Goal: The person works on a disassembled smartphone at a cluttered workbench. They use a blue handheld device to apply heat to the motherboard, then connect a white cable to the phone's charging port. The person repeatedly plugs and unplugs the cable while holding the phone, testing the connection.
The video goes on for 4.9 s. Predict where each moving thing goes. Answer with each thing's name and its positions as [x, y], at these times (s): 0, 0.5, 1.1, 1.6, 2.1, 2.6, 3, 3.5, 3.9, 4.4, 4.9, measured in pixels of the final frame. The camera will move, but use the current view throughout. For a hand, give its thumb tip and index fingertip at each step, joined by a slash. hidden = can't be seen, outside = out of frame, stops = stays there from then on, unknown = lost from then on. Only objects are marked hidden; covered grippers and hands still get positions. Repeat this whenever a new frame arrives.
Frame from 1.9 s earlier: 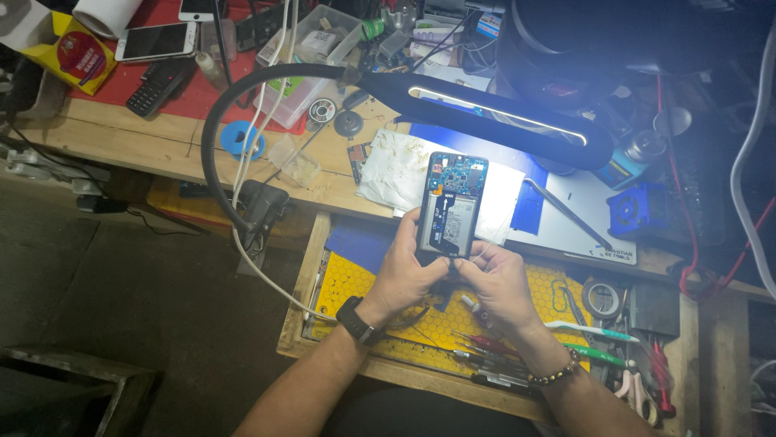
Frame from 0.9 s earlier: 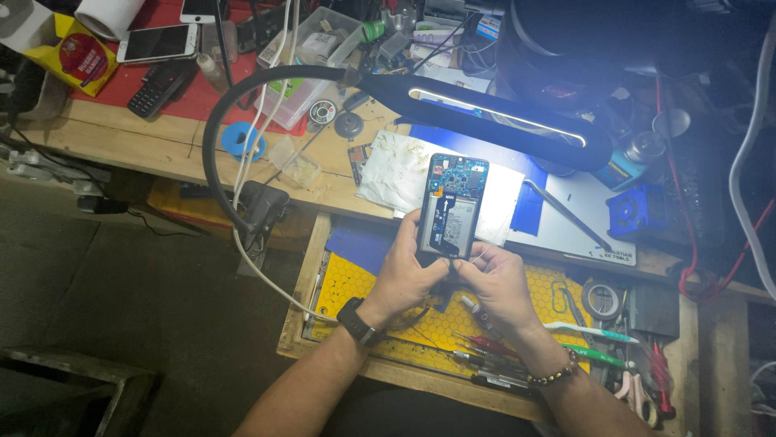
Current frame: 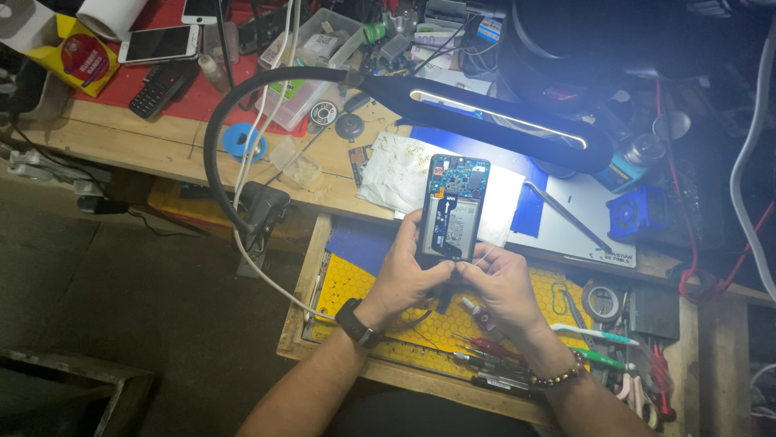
disassembled smartphone: [452, 210] [420, 246] [431, 260] [447, 262] [473, 255] [494, 271] [506, 279] [441, 259] [430, 226] [452, 212] [450, 215]
white charging cable with yellow tag: [269, 283] [273, 302] [274, 292] [274, 291] [280, 288] [279, 278] [277, 279] [268, 288] [272, 284] stops
left hand: [453, 260]/[437, 210] [370, 202]/[435, 188] [408, 196]/[442, 192] [428, 181]/[451, 181] [473, 179]/[482, 181] [521, 209]/[512, 199] [540, 223]/[525, 206] [433, 184]/[463, 172] [400, 162]/[449, 162] [453, 198]/[463, 176] [450, 198]/[464, 178]
right hand: [459, 263]/[453, 256] [442, 295]/[433, 288] [454, 306]/[435, 295] [460, 300]/[448, 299] [481, 297]/[452, 289] [480, 294]/[461, 303] [486, 297]/[465, 310] [454, 294]/[433, 279] [454, 279]/[442, 267] [466, 270]/[456, 254] [465, 272]/[458, 261]

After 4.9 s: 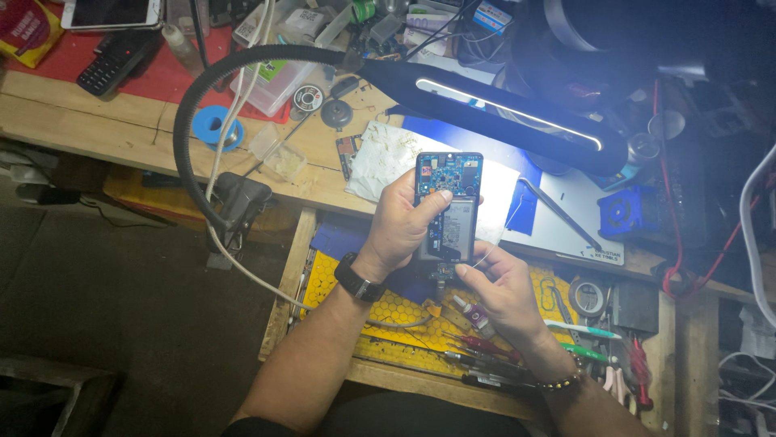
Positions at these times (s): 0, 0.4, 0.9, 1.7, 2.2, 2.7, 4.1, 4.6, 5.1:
right hand: [460, 267]/[451, 255] [459, 269]/[450, 252] [458, 269]/[448, 254] [456, 266]/[448, 256] [456, 269]/[448, 257] [452, 270]/[447, 263] [446, 270]/[434, 251] stops

